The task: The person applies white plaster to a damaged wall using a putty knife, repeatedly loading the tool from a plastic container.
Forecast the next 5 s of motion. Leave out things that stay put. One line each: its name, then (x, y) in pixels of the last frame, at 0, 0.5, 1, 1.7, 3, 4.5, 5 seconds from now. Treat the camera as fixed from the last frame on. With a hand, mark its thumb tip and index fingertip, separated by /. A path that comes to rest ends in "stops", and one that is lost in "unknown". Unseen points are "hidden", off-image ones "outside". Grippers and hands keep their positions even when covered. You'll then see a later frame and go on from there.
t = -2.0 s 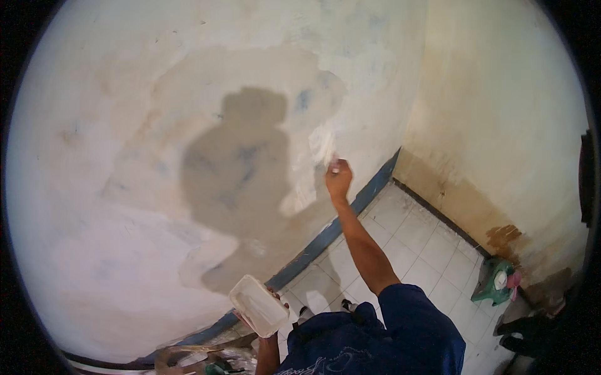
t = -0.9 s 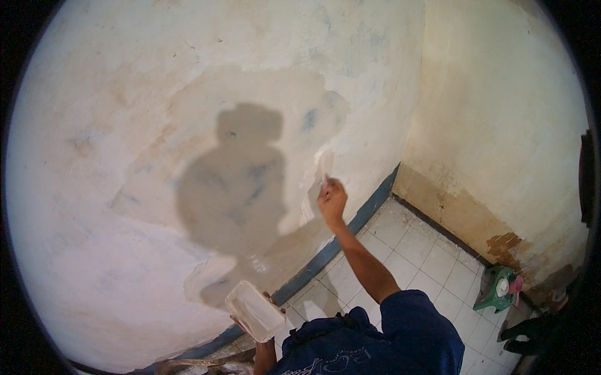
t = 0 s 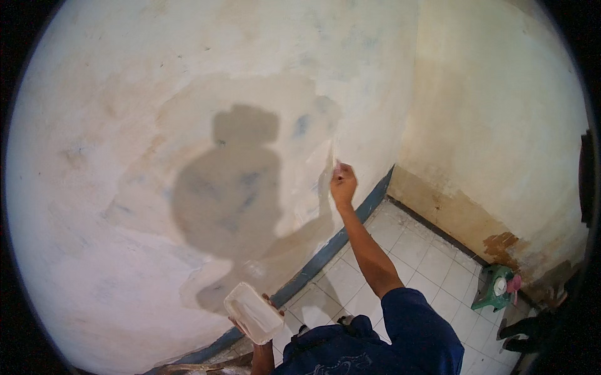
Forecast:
red putty knife: (337, 164) (333, 160) (334, 160) (303, 232) (338, 205) (322, 193) (335, 173)
white plastic plaster container: (254, 313) (264, 319) (273, 323) (268, 325) (254, 332) stops
left hand: (227, 319)/(250, 295) (237, 328)/(257, 301) (249, 335)/(264, 305) (244, 336)/(260, 309) (232, 342)/(246, 315) stops
right hand: (332, 174)/(333, 169) (327, 175)/(328, 167) (334, 173)/(332, 161) (310, 233)/(306, 230) (334, 214)/(336, 211) (312, 209)/(316, 198) (332, 184)/(331, 175)

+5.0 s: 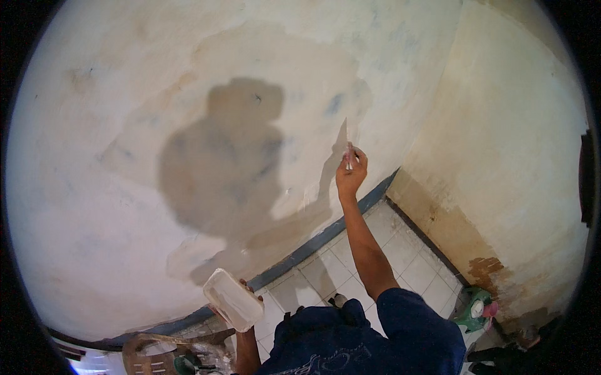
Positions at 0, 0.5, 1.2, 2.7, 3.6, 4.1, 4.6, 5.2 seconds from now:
red putty knife: (349, 150) (312, 214) (326, 201) (320, 217) (323, 271) (330, 216) (326, 196) (315, 156)
white plastic plaster container: (234, 300) (231, 300) (229, 309) (229, 334) (242, 360) (264, 342) (252, 322) (239, 299)
left hand: (209, 307)/(229, 281) (208, 309)/(229, 282) (205, 318)/(222, 293) (207, 343)/(222, 318) (223, 368)/(232, 344) (244, 359)/(253, 328) (228, 333)/(244, 302) (216, 306)/(235, 282)
right hand: (344, 160)/(345, 151) (315, 220)/(313, 217) (317, 209)/(316, 206) (314, 228)/(315, 221) (331, 270)/(326, 264) (335, 217)/(329, 223) (330, 191)/(324, 203) (322, 147)/(318, 162)

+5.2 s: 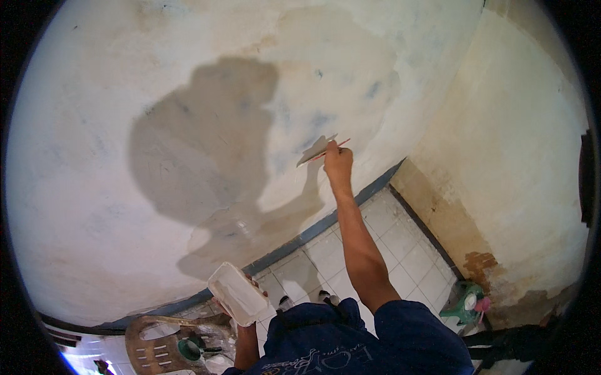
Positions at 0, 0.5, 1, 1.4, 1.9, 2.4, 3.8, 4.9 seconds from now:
red putty knife: (325, 152) (331, 185) (326, 163) (344, 171) (312, 169) (371, 171) (343, 193) (376, 185)
white plastic plaster container: (238, 293) (240, 297) (244, 298) (244, 296) (240, 298) (241, 299) (250, 320) (253, 319)
left hand: (213, 300)/(233, 275) (214, 301)/(234, 277) (221, 304)/(239, 279) (218, 303)/(240, 277) (216, 303)/(237, 278) (215, 304)/(238, 279) (227, 329)/(241, 301) (230, 332)/(248, 301)
right hand: (333, 143)/(326, 158) (336, 175)/(337, 185) (329, 154)/(325, 167) (349, 162)/(338, 172) (317, 160)/(313, 174) (378, 170)/(370, 168) (344, 187)/(343, 194) (380, 181)/(372, 182)

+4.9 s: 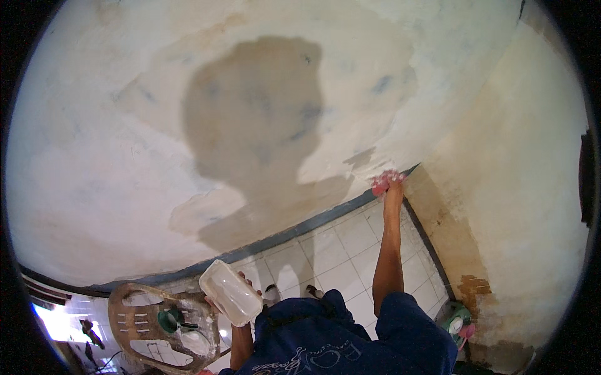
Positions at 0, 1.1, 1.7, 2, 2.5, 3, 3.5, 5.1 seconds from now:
red putty knife: (382, 177) (365, 164) (358, 182) (340, 165) (348, 183) (353, 171) (361, 174) (355, 151)
white plastic plaster container: (231, 292) (236, 285) (243, 280) (236, 283) (238, 279) (234, 280) stops
left hand: (204, 302)/(229, 273) (214, 289)/(237, 263) (217, 283)/(242, 260) (210, 284)/(235, 262) (210, 281)/(237, 257) (207, 283)/(233, 260) (205, 286)/(229, 261) (203, 287)/(229, 261)
right hand: (387, 174)/(378, 174) (376, 156)/(372, 163) (359, 176)/(357, 182) (343, 160)/(339, 169) (351, 176)/(348, 184) (357, 163)/(349, 171) (364, 169)/(357, 178) (362, 148)/(358, 155)

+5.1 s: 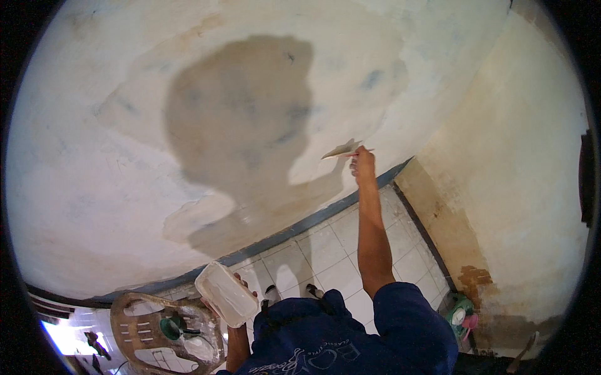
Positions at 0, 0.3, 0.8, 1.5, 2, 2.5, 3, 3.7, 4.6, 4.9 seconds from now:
red putty knife: (350, 153) (353, 180) (367, 168) (346, 171) (333, 169) (340, 179) (369, 182) (381, 160) (348, 196) (351, 173)
white plastic plaster container: (226, 294) (235, 291) (230, 292) (231, 297) (228, 298) (230, 294) (228, 294) (238, 295) (242, 306) (237, 300)
left hand: (200, 302)/(224, 274) (207, 297)/(229, 272) (204, 302)/(226, 272) (204, 304)/(228, 274) (203, 305)/(225, 277) (201, 300)/(227, 273) (202, 302)/(226, 274) (211, 304)/(236, 275) (217, 312)/(240, 284) (212, 307)/(238, 280)
right hand: (358, 150)/(353, 158) (351, 173)/(346, 182) (373, 166)/(364, 174) (352, 167)/(343, 175) (339, 164)/(332, 173) (343, 172)/(336, 179) (372, 179)/(364, 181) (382, 159)/(376, 162) (350, 191)/(346, 198) (354, 169)/(352, 178)

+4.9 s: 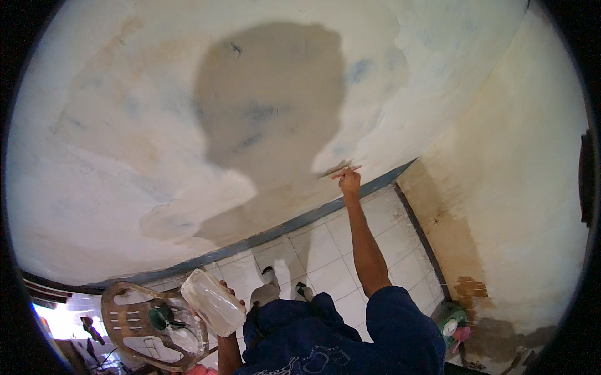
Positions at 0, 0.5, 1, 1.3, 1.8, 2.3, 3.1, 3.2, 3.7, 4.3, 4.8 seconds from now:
red putty knife: (342, 172) (354, 168) (379, 166) (348, 188) (367, 161) (386, 124) (339, 165) (350, 152) (369, 174) (304, 189) (298, 265)
white plastic plaster container: (213, 302) (215, 298) (214, 300) (217, 298) (212, 300) (214, 298) (212, 298) (213, 297) (213, 293) (210, 296) (228, 286)
left hand: (189, 307)/(214, 281) (188, 303)/(211, 276) (190, 307)/(215, 279) (193, 305)/(214, 277) (185, 306)/(208, 278) (191, 302)/(211, 275) (186, 300)/(210, 276) (187, 298)/(212, 274) (186, 299)/(211, 273) (182, 303)/(207, 276) (200, 286)/(230, 264)
right hand: (346, 167)/(342, 177) (358, 160)/(352, 168) (384, 162)/(374, 168) (344, 183)/(344, 192) (371, 156)/(361, 165) (393, 119)/(384, 132) (342, 159)/(341, 168) (355, 145)/(354, 156) (372, 171)/(362, 179) (309, 186)/(303, 193) (308, 262)/(303, 258)

